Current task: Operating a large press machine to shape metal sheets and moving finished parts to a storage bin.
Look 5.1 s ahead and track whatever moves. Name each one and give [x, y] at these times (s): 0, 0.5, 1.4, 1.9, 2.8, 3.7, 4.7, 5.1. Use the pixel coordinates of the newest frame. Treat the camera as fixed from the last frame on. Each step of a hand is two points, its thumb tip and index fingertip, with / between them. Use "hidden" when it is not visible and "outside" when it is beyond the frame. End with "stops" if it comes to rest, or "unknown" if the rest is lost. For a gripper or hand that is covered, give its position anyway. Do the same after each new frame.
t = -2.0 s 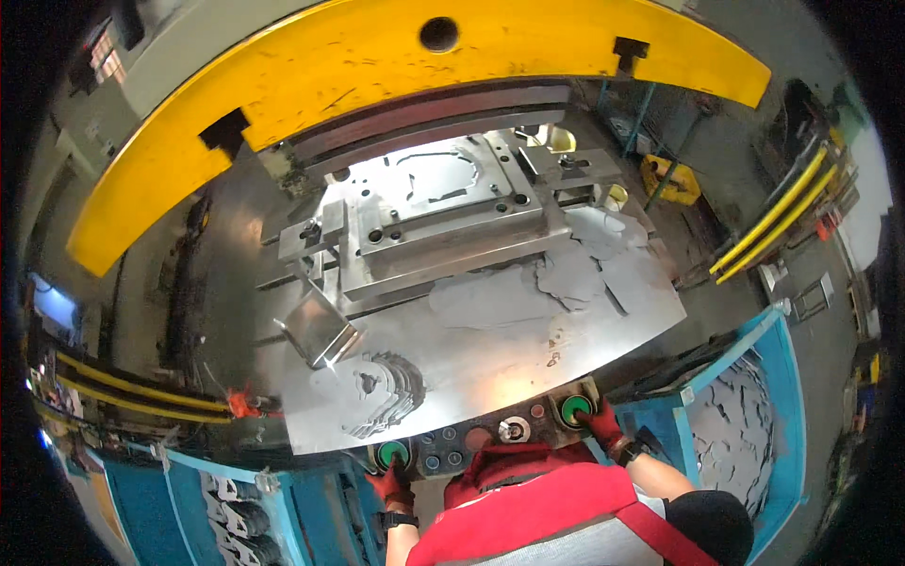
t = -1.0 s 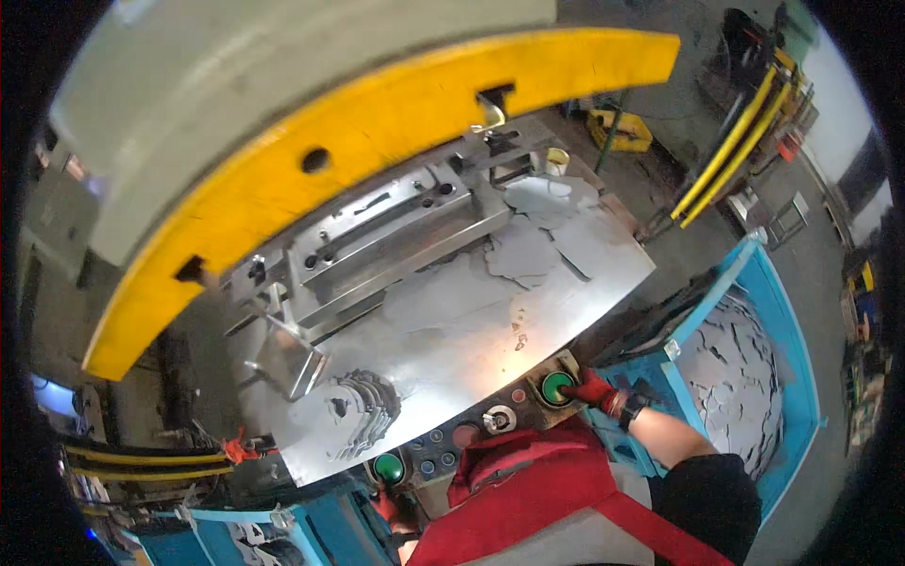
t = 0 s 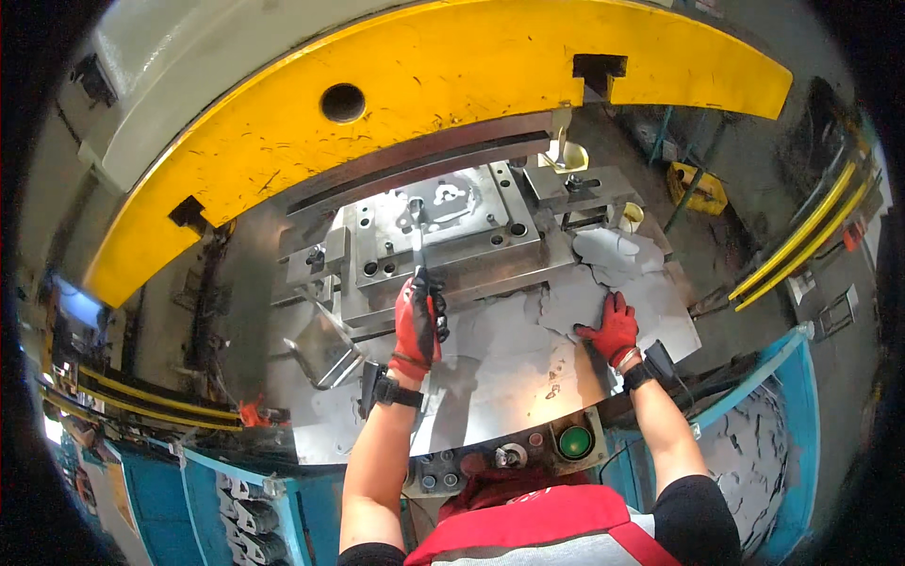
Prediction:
long metal pliers with red handles: [420, 269] [347, 422] [336, 482] [328, 509] [368, 476] hidden [412, 267] [367, 364]
flat shaped steel plate: [438, 202] [350, 325] [357, 409] [357, 409] [357, 409] [357, 409] hidden hidden
flat shaped steel plate: [580, 303] [581, 307] [433, 220] [433, 199] [433, 217] [433, 217] [429, 201] [376, 257]
left hand: [415, 278]/[437, 287] [344, 463]/[375, 456] [343, 507]/[361, 499] [346, 530]/[351, 514] [394, 472]/[375, 475] [380, 483]/[373, 484] [406, 277]/[428, 286] [357, 402]/[385, 406]
right hand: [584, 329]/[611, 294] [586, 345]/[594, 310] [488, 232]/[470, 210] [467, 212]/[457, 203] [576, 444]/[608, 420] [575, 445]/[605, 421] [560, 402]/[562, 385] [492, 349]/[495, 295]

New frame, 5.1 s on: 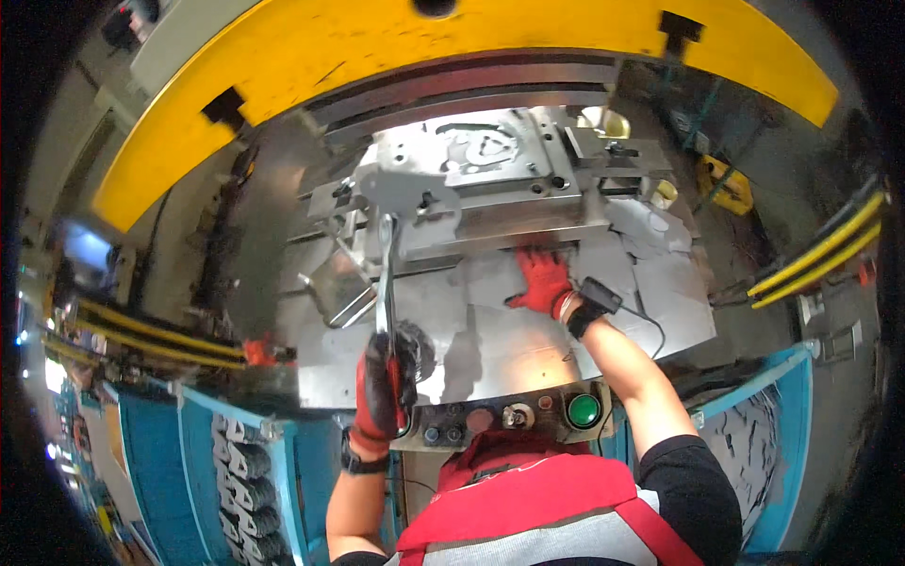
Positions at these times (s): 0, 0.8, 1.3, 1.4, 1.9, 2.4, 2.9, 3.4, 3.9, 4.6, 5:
long metal pliers with red handles: [387, 304] [345, 431] [320, 449] [317, 454] [344, 452] [365, 426] [365, 428] [364, 448] [380, 319] [413, 266] [364, 430]
flat shaped steel plate: [407, 194] [362, 354] [362, 354] [362, 354] [362, 354] [362, 354] [362, 354] [362, 354] [362, 354] hidden hidden
flat shaped steel plate: [526, 280] [546, 266] [481, 144] [478, 143] [478, 147] [478, 147] [478, 147] [478, 147] [478, 147] [449, 155] [369, 327]
flat shaped steel plate: hidden hidden hidden hidden [500, 280] [500, 280] [500, 280] [500, 280] [503, 279] [534, 294] [564, 258]
left hand: [373, 344]/[402, 350] [353, 454]/[370, 456] [328, 469]/[345, 463] [329, 473]/[341, 467] [357, 455]/[347, 449] [399, 423]/[375, 423] [397, 421]/[372, 426] [369, 441]/[368, 438] [384, 352]/[402, 338] [397, 295]/[431, 301] [365, 457]/[392, 459]
right hand: [511, 305]/[521, 251] [582, 255]/[569, 233] [499, 135]/[514, 120] [493, 140]/[509, 124] [604, 306]/[607, 287] [586, 409]/[603, 397] unknown

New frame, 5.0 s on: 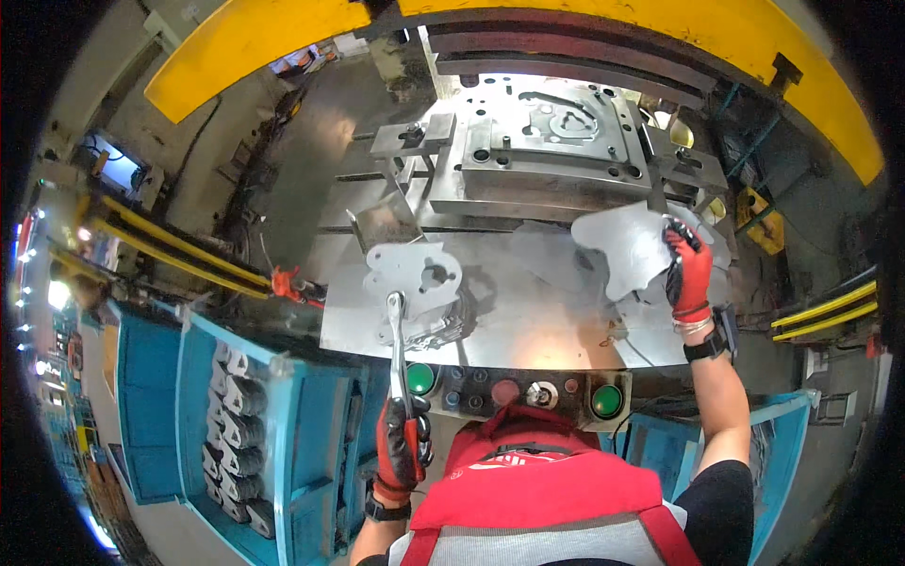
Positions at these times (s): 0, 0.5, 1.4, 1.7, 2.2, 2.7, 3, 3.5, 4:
long metal pliers with red handles: [399, 379] [371, 394] [356, 394] [377, 388] [385, 377] [384, 379] [367, 402] [408, 283] [537, 173]
flat shaped steel plate: [414, 276] [410, 305] [410, 305] [410, 305] [410, 305] [410, 305] [410, 305] [410, 305] hidden
flat shaped steel plate: [625, 246] [578, 124] [561, 122] stops
flat shaped steel plate: hidden hidden [554, 257] [554, 257] [554, 257] [554, 257] [554, 257] [555, 259] [581, 261]
left hand: [394, 408]/[421, 415] [376, 426]/[395, 422] [374, 404]/[366, 400] [396, 388]/[388, 381] [417, 381]/[392, 374] [417, 380]/[391, 375] [371, 398]/[381, 394] [404, 316]/[431, 310] [534, 176]/[546, 196]
right hand: [675, 237]/[671, 223] [624, 120]/[626, 122] [684, 321]/[688, 311] [627, 409]/[631, 401] [602, 404]/[625, 396] [604, 402]/[624, 394] [619, 417]/[630, 413] [556, 288]/[564, 259] [577, 292]/[593, 245]

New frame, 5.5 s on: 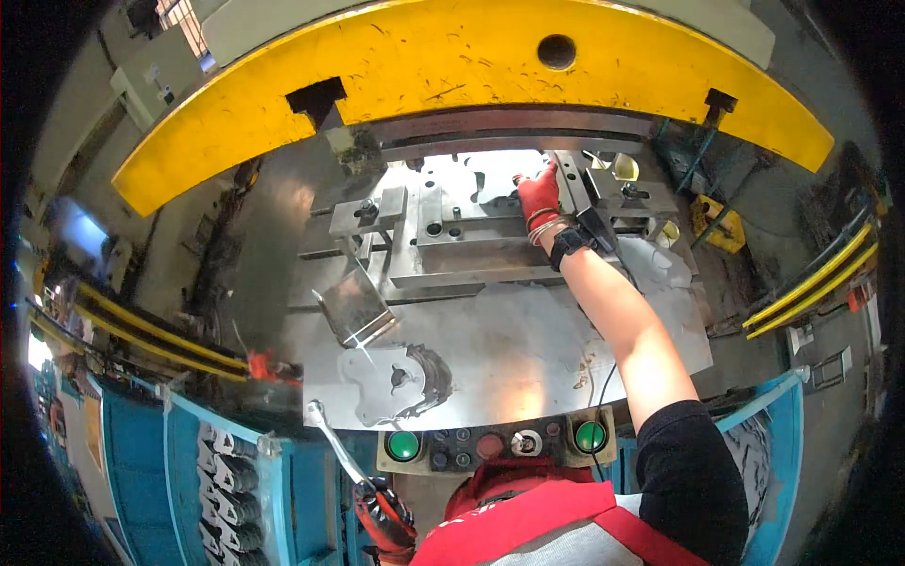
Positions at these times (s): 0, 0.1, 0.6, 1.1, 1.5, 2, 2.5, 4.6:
long metal pliers with red handles: [349, 467] [342, 470] [335, 479] [366, 449] [365, 447] [365, 448] [314, 470] [363, 451]
flat shaped steel plate: [501, 177] [507, 173] [506, 181] [506, 181] [506, 181] [506, 181] [506, 181] [383, 378]
flat shaped steel plate: hidden hidden [518, 310] [518, 310] [518, 310] [518, 310] [518, 310] [544, 196]
left hand: [362, 491]/[376, 490] [356, 495]/[367, 491] [351, 481]/[347, 477] [386, 447]/[380, 448] [394, 447]/[375, 445] [388, 450]/[373, 448] [334, 488]/[334, 468] [368, 472]/[390, 474]
right hand: [513, 174]/[545, 158] [518, 179]/[549, 157] [630, 335]/[638, 320] [592, 435]/[603, 424] [590, 436]/[607, 426] [591, 437]/[609, 427] [555, 366]/[556, 346] [572, 220]/[578, 198]

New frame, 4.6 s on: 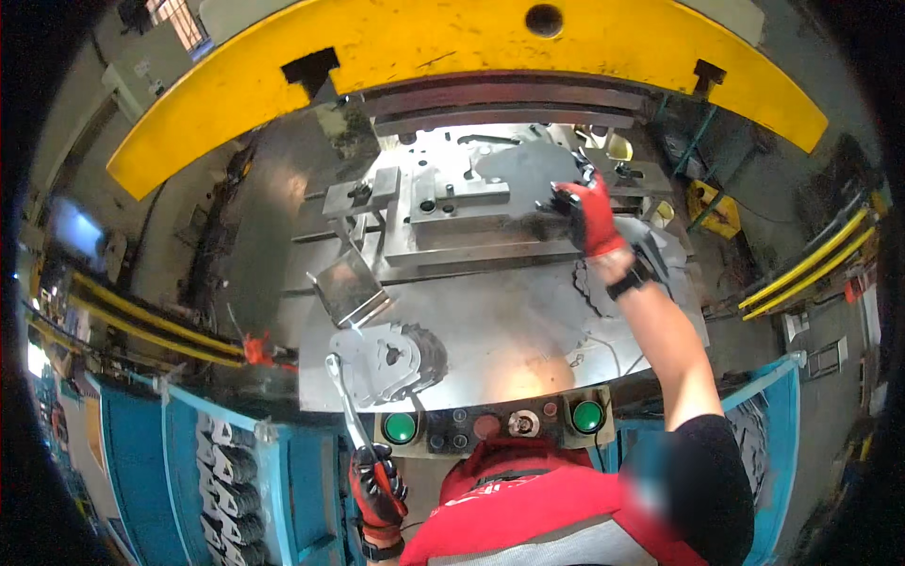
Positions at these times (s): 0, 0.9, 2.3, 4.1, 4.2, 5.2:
long metal pliers with red handles: [358, 432] [333, 462] [362, 434] [403, 372] [400, 384] [359, 438]
flat shaped steel plate: [530, 175] [494, 160] hidden [408, 280] [404, 294] [378, 358]
flat shaped steel plate: hidden hidden [549, 321] [556, 358] [557, 359] [499, 159]
left hand: [363, 453]/[385, 454] [347, 461]/[348, 459] [397, 434]/[369, 434] [405, 409]/[425, 409] [400, 419]/[422, 419] [362, 463]/[384, 458]
right hand: [559, 199]/[564, 177] [605, 285]/[607, 270] [585, 420]/[603, 408] [549, 406]/[565, 364] [551, 406]/[566, 366] [526, 168]/[525, 154]

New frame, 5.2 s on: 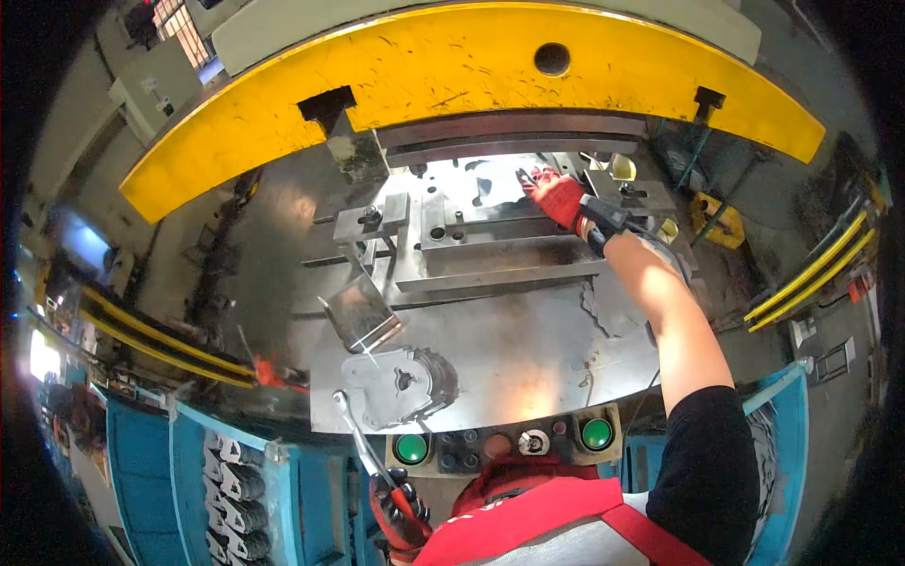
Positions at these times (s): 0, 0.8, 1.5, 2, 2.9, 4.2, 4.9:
long metal pliers with red handles: [371, 460] [343, 480] [376, 453] [374, 453] [388, 456] [390, 442] [389, 463]
left hand: [374, 484]/[396, 480] [360, 479]/[348, 473] [413, 452]/[379, 454] [411, 452]/[378, 455] [402, 459]/[400, 467] [415, 438]/[389, 451] [400, 452]/[397, 457]
right hand: [532, 190]/[531, 176] [620, 367]/[613, 350] [596, 433]/[609, 422] [595, 434]/[612, 421] [599, 415]/[607, 407] [572, 361]/[582, 351] [624, 393]/[629, 386]

